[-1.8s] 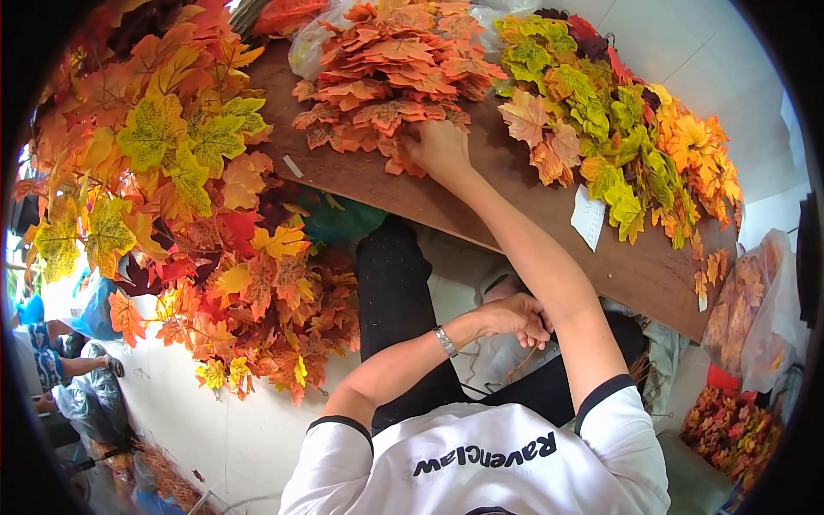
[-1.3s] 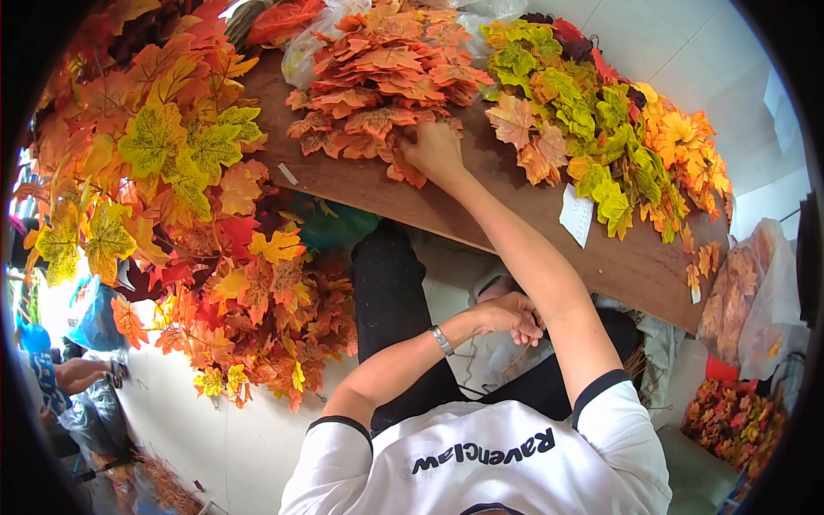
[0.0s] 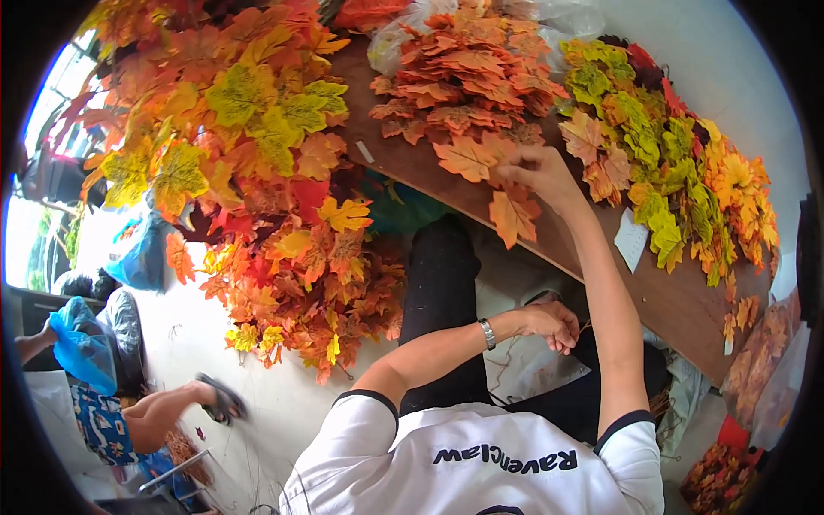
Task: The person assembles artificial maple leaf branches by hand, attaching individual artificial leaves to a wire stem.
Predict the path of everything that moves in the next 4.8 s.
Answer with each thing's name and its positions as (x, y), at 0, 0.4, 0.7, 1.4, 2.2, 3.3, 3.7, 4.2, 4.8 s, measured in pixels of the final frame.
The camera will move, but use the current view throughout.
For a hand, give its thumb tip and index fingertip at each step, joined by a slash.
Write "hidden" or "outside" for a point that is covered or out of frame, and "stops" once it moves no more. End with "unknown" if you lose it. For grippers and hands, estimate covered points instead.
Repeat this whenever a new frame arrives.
brown wire stem: hidden hidden hidden (461, 244) (543, 294) hidden hidden (536, 307) (550, 314)
orange speckled maple leaf pair: (492, 187) (555, 251) (571, 354) (493, 389) (546, 348) (579, 330) (606, 316) (559, 319) (553, 314)
left hand: (574, 344)/(572, 342) (573, 334)/(576, 333) (573, 340)/(578, 334) (451, 265)/(445, 261) (519, 329)/(529, 323) (553, 335)/(561, 327) (545, 338)/(555, 316) (516, 323)/(523, 323) (541, 335)/(543, 334)
right hand: (507, 173)/(506, 177) (582, 263)/(578, 256) (578, 374)/(581, 368) (500, 406)/(498, 401) (551, 359)/(550, 357) (581, 361)/(572, 361) (599, 344)/(591, 341) (557, 341)/(548, 341) (561, 336)/(552, 336)

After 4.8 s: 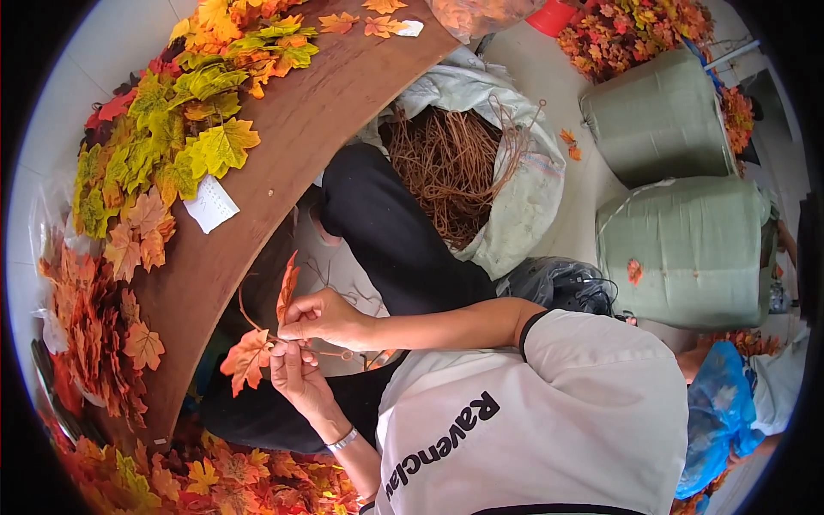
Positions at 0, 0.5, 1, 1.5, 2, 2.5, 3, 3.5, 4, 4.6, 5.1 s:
brown wire stem: (268, 335) (276, 341) (279, 339) (285, 343) (284, 340) (291, 337) (306, 342) (265, 333) (242, 330) (244, 312) (254, 317)
orange speckled maple leaf pair: (265, 335) (269, 331) (269, 326) (269, 328) (278, 326) (274, 307) (277, 315) (294, 329) (288, 313) (256, 309) (262, 314)
yellow-green maple leaf pair: hidden hidden hidden hidden hidden hidden hidden hidden hidden (224, 87) (231, 108)
left hand: (290, 346)/(290, 341) (289, 347)/(289, 345) (292, 345)/(293, 344) (291, 347)/(291, 346) (294, 344)/(292, 342) (291, 347)/(285, 336) (295, 341)/(290, 331) (272, 350)/(270, 337) (258, 333)/(254, 333) (242, 316)/(239, 317) (251, 316)/(247, 317)
right hand: (284, 334)/(288, 337) (288, 332)/(289, 337) (290, 329)/(290, 334) (291, 331)/(293, 337) (294, 331)/(295, 335) (296, 327)/(299, 333) (298, 325)/(301, 332) (305, 337)/(292, 321) (308, 332)/(297, 325) (268, 229)/(266, 231) (243, 103)/(250, 105)

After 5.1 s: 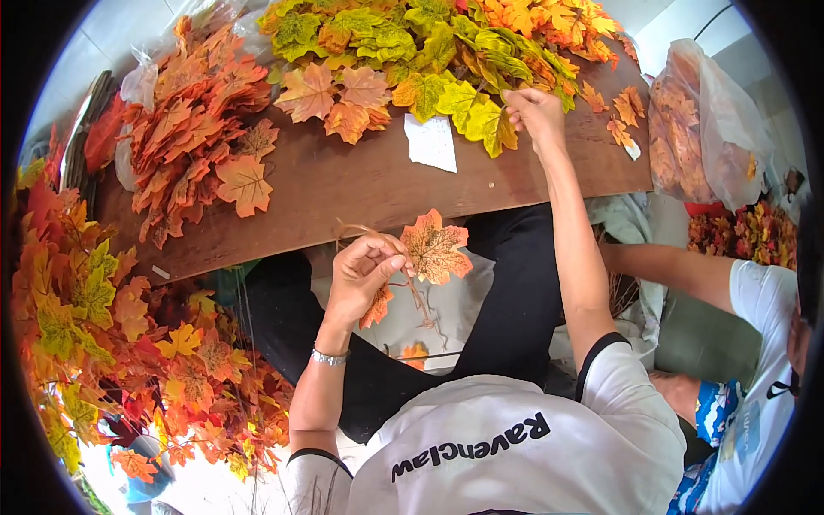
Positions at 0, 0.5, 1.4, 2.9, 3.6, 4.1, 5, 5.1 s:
brown wire stem: (404, 261) (412, 270) (409, 279) (411, 278) (412, 275) (410, 261) (412, 276) (414, 276)
orange speckled maple leaf pair: (415, 267) (416, 276) (387, 310) (390, 311) (392, 312) (402, 323) (411, 326) (413, 325)
yellow-green maple leaf pair: (515, 93) (460, 198) (390, 215) (396, 212) (410, 219) (406, 219) (455, 238) (456, 236)
left hand: (401, 258)/(397, 256) (408, 256)/(405, 249) (406, 262)/(399, 253) (409, 262)/(401, 255) (408, 258)/(399, 250) (387, 248)/(391, 232) (401, 255)/(400, 252) (402, 257)/(400, 252)
right hand: (509, 93)/(510, 98) (492, 205)/(474, 197) (418, 235)/(405, 241) (423, 237)/(410, 243) (423, 248)/(414, 251) (419, 255)/(410, 265) (610, 111)/(612, 114) (610, 112)/(612, 119)

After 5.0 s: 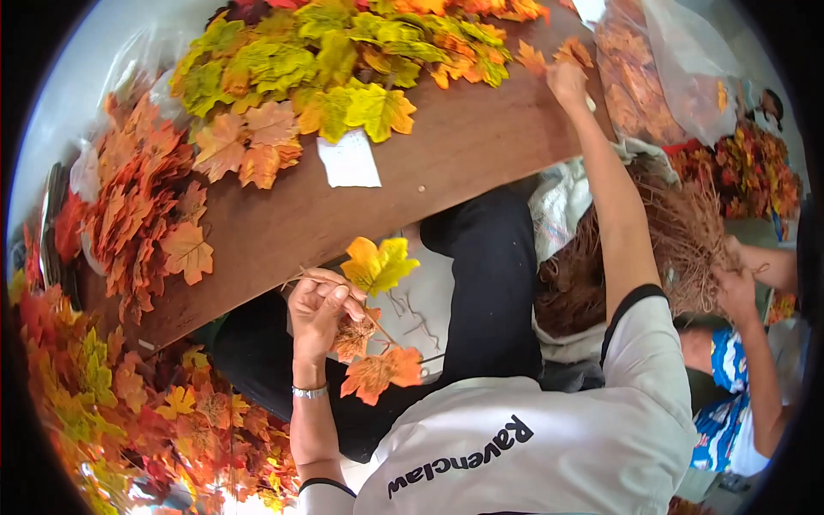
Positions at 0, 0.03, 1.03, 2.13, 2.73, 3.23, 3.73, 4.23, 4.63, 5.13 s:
orange speckled maple leaf pair: (368, 354) (370, 352) (365, 371) (370, 363) (370, 358) (373, 354) (380, 348) (377, 343) (364, 355) (367, 358)
yellow-green maple leaf pair: (377, 265) (377, 263) (373, 276) (340, 336) (341, 335) (343, 334) (347, 332) (336, 323) (334, 322) (346, 309)
golden-orange maple leaf pair: (547, 67) (547, 67) (557, 68) (284, 294) (288, 287) (287, 289) (293, 297) (302, 301) (307, 316) (311, 341)
left hand: (341, 288)/(340, 283) (343, 288)/(341, 284) (343, 297)/(339, 291) (343, 297)/(347, 295) (344, 295)/(349, 293) (345, 294)/(346, 291) (337, 291)/(339, 289) (314, 288)/(309, 266) (309, 288)/(302, 285) (352, 304)/(344, 289)
right hand: (546, 69)/(549, 72) (546, 70)/(551, 76) (580, 62)/(574, 54) (355, 271)/(351, 282) (356, 265)/(350, 278) (354, 268)/(349, 283) (352, 282)/(352, 286) (357, 282)/(354, 270) (358, 299)/(355, 282) (357, 317)/(343, 293)

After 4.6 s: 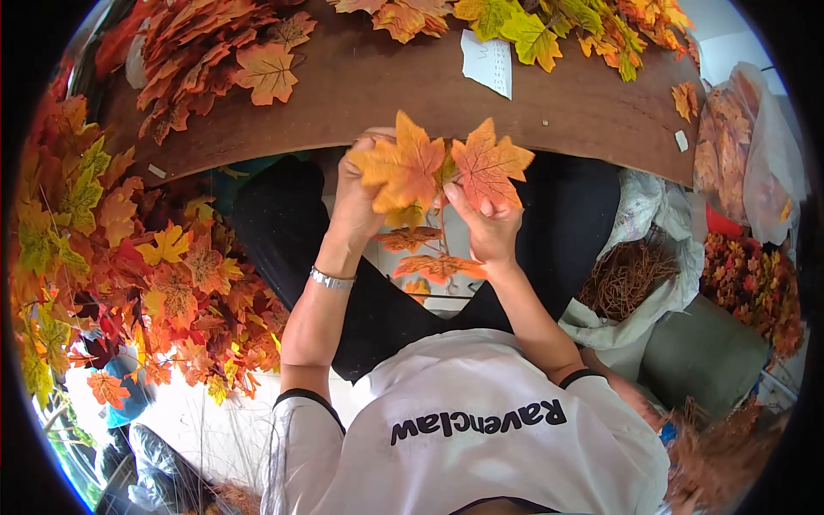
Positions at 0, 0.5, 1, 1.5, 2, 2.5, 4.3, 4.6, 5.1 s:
brown wire stem: (439, 212) (434, 204) (438, 179) (464, 184) (404, 235) (342, 275) (483, 228) stops
orange speckled maple leaf pair: (427, 255) (428, 261) (412, 261) (419, 276) hidden hidden (478, 324) stops
yellow-green maple leaf pair: (412, 206) (435, 197) (460, 188) (469, 224) (434, 244) (316, 296) (445, 326) (446, 324) (454, 320)
golden-orange maple leaf pair: (444, 167) (454, 194) (464, 218) (466, 263) (431, 299) (254, 285) (450, 291) (446, 285) (453, 277)
orange maple leaf pair: (274, 59) (274, 59) (274, 59) (274, 59) (274, 59) (274, 59) (283, 57) (290, 76) (319, 80)
left hand: (401, 159)/(395, 152) (437, 196)/(440, 176) (432, 162)/(433, 169) (466, 208)/(474, 207) (406, 242)/(411, 238) (321, 291)/(321, 270) (475, 267)/(483, 257) (471, 258)/(477, 247) (476, 249)/(478, 241)
right hand: (448, 194)/(452, 176) (453, 208)/(460, 174) (494, 205)/(496, 201) (464, 193)/(470, 181) (421, 281)/(422, 263) (423, 220)/(431, 192) (311, 59)/(308, 53) (323, 82)/(324, 67) (359, 94)/(355, 87)

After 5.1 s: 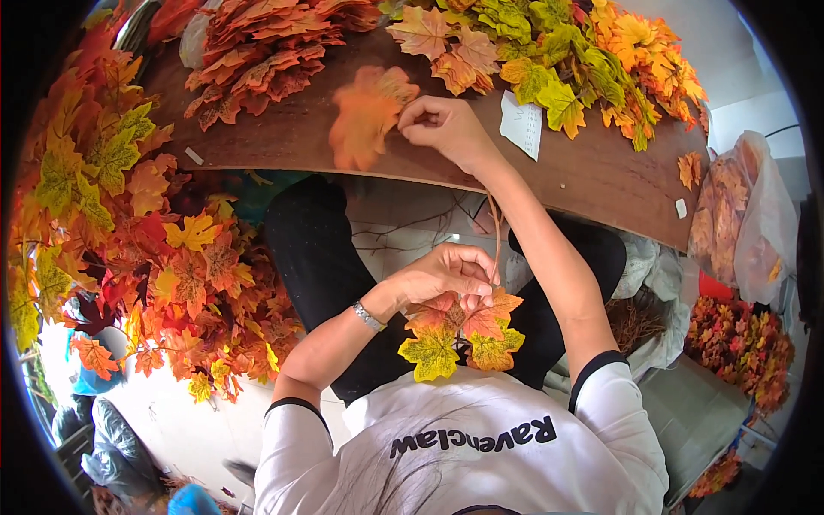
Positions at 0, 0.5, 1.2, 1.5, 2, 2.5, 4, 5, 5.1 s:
brown wire stem: (496, 270) (493, 270) (485, 257) (501, 261) (515, 261) (512, 256) (488, 241) (498, 237) (497, 234)
orange speckled maple leaf pair: (487, 360) (496, 365) (512, 371) (517, 380) (524, 383) (522, 383) (472, 341) (490, 319) (492, 314)
yellow-green maple leaf pair: (460, 351) (461, 349) (486, 339) (490, 353) (508, 365) (506, 371) (509, 303) (522, 282) (523, 279)
golden-orange maple leaf pair: (463, 313) (462, 311) (481, 294) (485, 305) (489, 324) (487, 328) (471, 288) (483, 269) (484, 268)
orange maple leaf pair: (372, 111) (390, 113) (526, 192) (549, 218) (548, 212) (563, 238) (519, 230) (527, 212) (524, 210)
left hand: (489, 290)/(491, 284) (489, 284)/(489, 279) (484, 248)/(486, 239) (501, 257)/(495, 248) (517, 260)/(508, 247) (516, 265)/(508, 249) (488, 254)/(488, 247) (496, 241)/(496, 235) (493, 241)/(495, 234)
right hand: (407, 133)/(404, 125) (417, 137)/(425, 120) (542, 225)/(536, 221) (530, 243)/(518, 241) (539, 247)/(521, 252) (529, 265)/(520, 260) (586, 91)/(583, 91) (678, 95)/(672, 92) (683, 94)/(680, 91)

